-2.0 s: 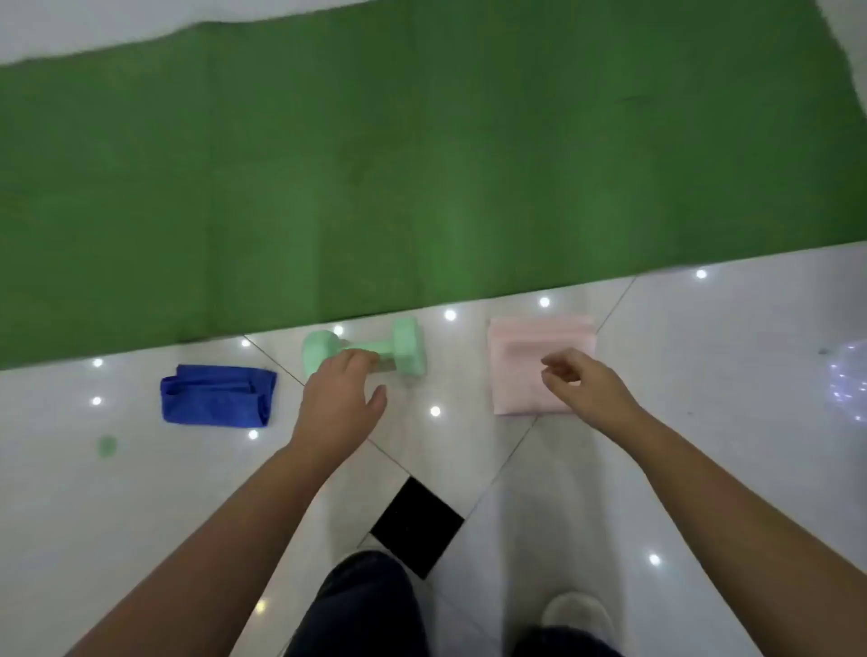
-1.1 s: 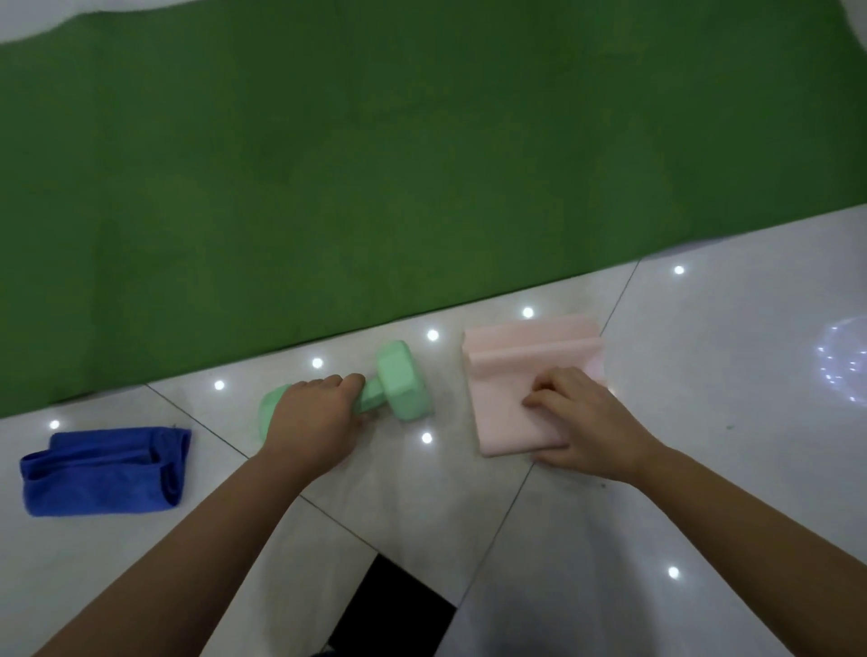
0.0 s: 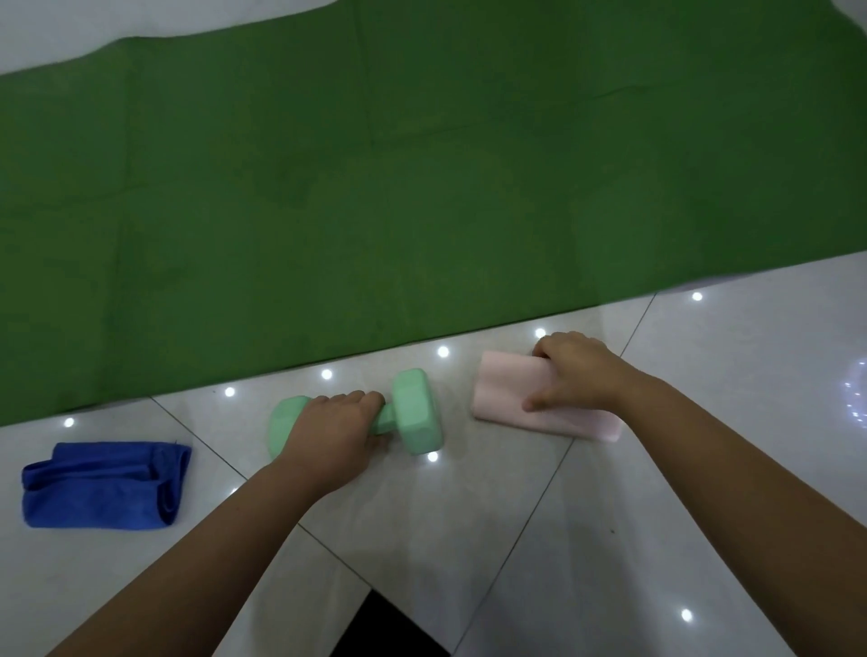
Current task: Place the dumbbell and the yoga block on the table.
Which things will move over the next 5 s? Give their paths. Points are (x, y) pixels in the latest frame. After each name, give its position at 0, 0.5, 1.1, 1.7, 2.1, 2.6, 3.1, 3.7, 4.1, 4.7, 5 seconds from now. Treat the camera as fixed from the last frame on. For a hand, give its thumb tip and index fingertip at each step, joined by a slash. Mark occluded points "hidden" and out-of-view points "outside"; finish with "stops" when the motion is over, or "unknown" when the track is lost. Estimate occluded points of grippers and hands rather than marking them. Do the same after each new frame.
pink folded yoga band (block): (546, 397) (558, 428) hidden hidden hidden hidden hidden hidden hidden hidden hidden
right hand: (518, 401)/(529, 359) (523, 410)/(539, 385) unknown

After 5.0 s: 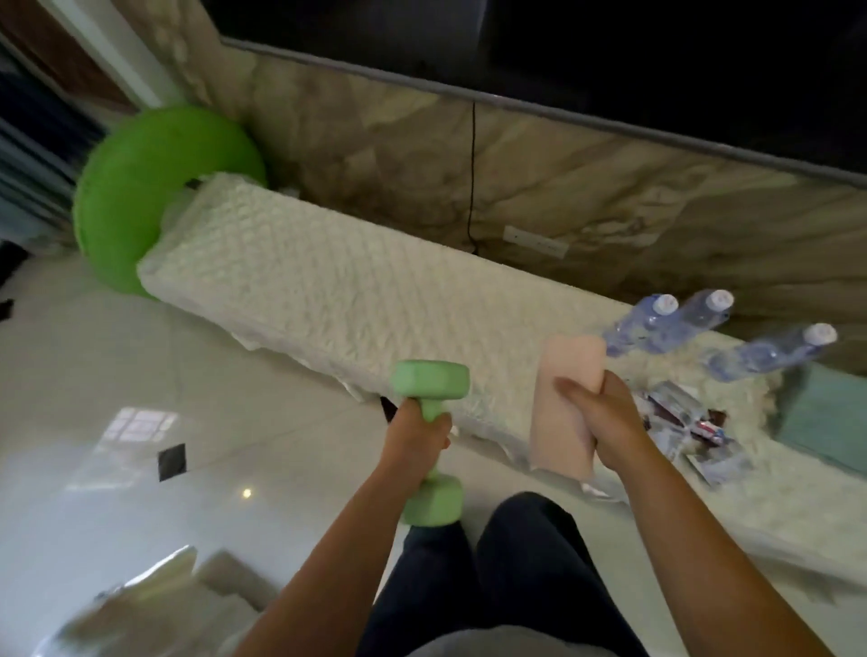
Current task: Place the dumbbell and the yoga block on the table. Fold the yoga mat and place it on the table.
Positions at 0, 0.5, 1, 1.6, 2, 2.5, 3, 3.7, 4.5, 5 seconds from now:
mint green dumbbell: (431, 439) (461, 348) (478, 340) (476, 334) (483, 330) (483, 330) (483, 330) hidden hidden hidden
pink folded yoga band (block): (566, 408) (548, 363) (528, 367) (531, 363) (530, 362) (530, 362) (530, 362) hidden hidden hidden
left hand: (444, 415)/(441, 414) (477, 337)/(474, 336) (490, 337)/(487, 337) (479, 329)/(475, 329) (446, 330)/(449, 335) (456, 434)/(461, 446) outside outside unknown
right hand: (555, 375)/(570, 369) (541, 344)/(561, 347) (527, 355)/(539, 358) (542, 365)/(558, 361) (548, 403)/(553, 400) (515, 650)/(523, 640) outside outside unknown

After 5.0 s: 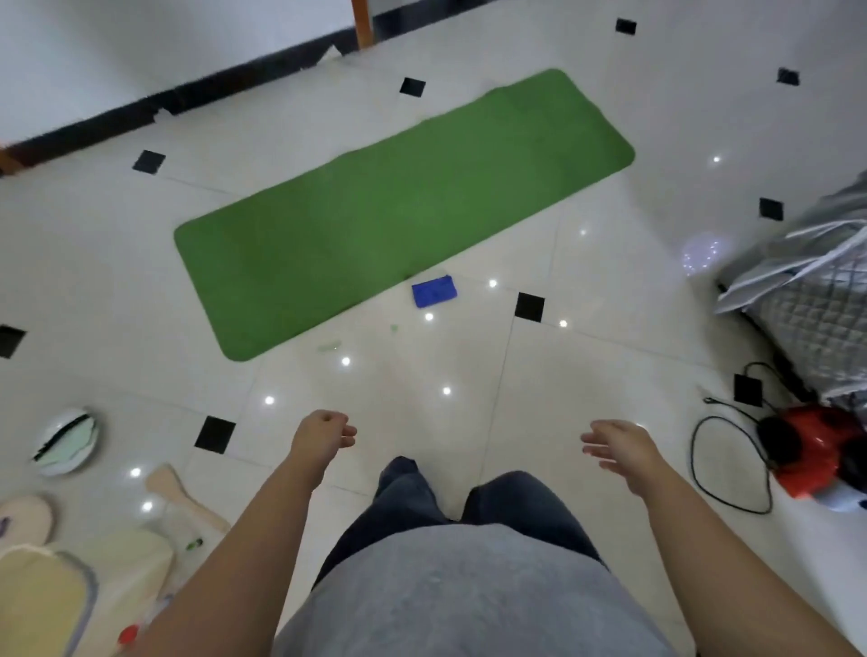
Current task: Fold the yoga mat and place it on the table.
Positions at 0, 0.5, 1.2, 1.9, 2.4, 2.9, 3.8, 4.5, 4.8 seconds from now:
green and navy yoga mat: (406, 210) (406, 210) (406, 210) (406, 210) (423, 197) (437, 196) (418, 186) (450, 185) (451, 182)
left hand: (342, 417)/(347, 419) (455, 243)/(459, 245) (462, 178)/(461, 183) (475, 244)/(460, 231) (462, 213)/(461, 218) (458, 176)/(455, 180) (440, 187)/(426, 169) (456, 202)/(446, 187) (455, 194)/(449, 183)
right hand: (594, 426)/(587, 429) (623, 197)/(617, 204) (503, 143)/(499, 145) (488, 223)/(476, 216) (483, 210)/(476, 207) (485, 183)/(485, 185) (458, 136)/(445, 119) (485, 188)/(474, 175) (488, 180)/(477, 172)

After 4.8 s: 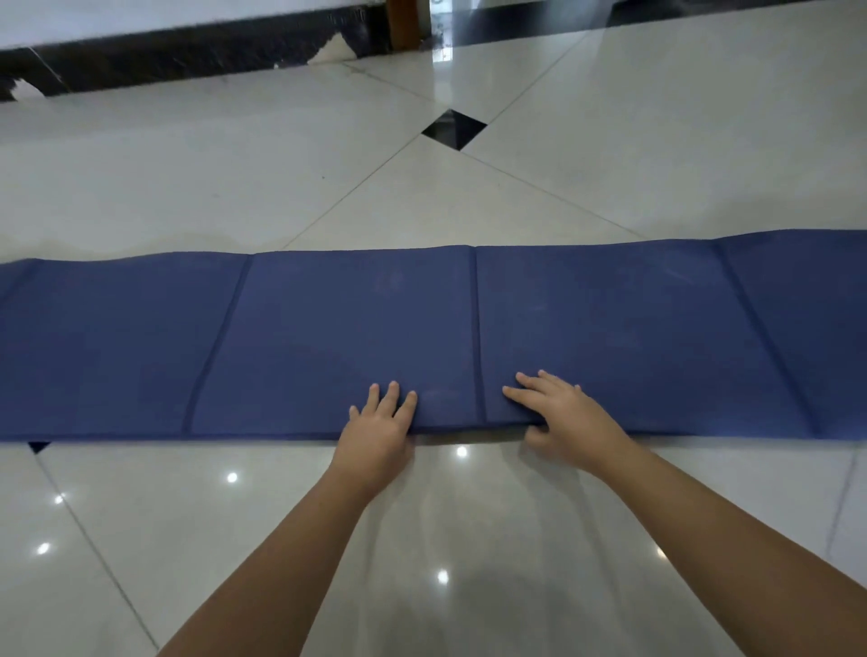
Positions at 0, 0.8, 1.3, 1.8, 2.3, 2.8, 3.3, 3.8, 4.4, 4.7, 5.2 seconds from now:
green and navy yoga mat: (471, 341) (537, 176) (503, 135) (469, 200) (537, 321) (522, 328) (559, 298) (533, 282) (354, 393) (348, 394) (363, 337)
left hand: (406, 426)/(408, 382) (585, 180)/(599, 221) outside outside (752, 253)/(691, 170) (725, 269)/(678, 190) (762, 211)/(765, 155) (840, 253)/(679, 176) (266, 491)/(273, 486) (265, 501)/(269, 506) (260, 395)/(216, 409)
right hand: (527, 424)/(503, 379) (685, 254)/(695, 171) (596, 221)/outside (523, 237)/(531, 58) (718, 433)/(715, 423) (746, 461)/(791, 461) (799, 343)/(859, 262) (693, 370)/(692, 235) (460, 439)/(459, 397) (465, 444)/(498, 378) (462, 451)/(467, 393)

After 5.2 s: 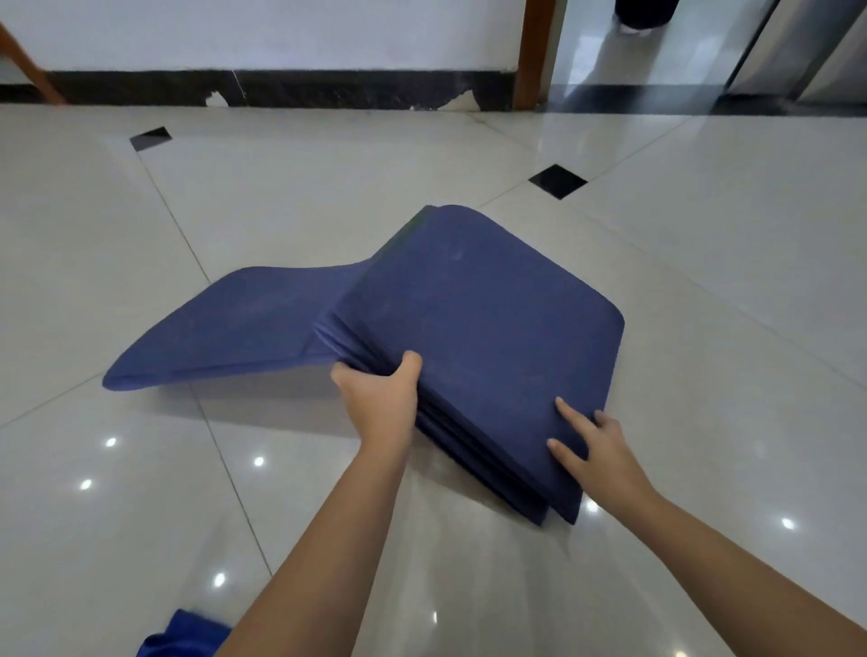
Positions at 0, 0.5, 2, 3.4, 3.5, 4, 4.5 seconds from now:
green and navy yoga mat: (454, 339) (830, 234) outside outside outside outside hidden
left hand: (413, 348)/(371, 354) (860, 293)/(847, 194) outside outside/(862, 352) outside/(809, 361) (824, 381)/(836, 301) unknown
right hand: (547, 437)/(556, 393) outside outside outside outside outside unknown

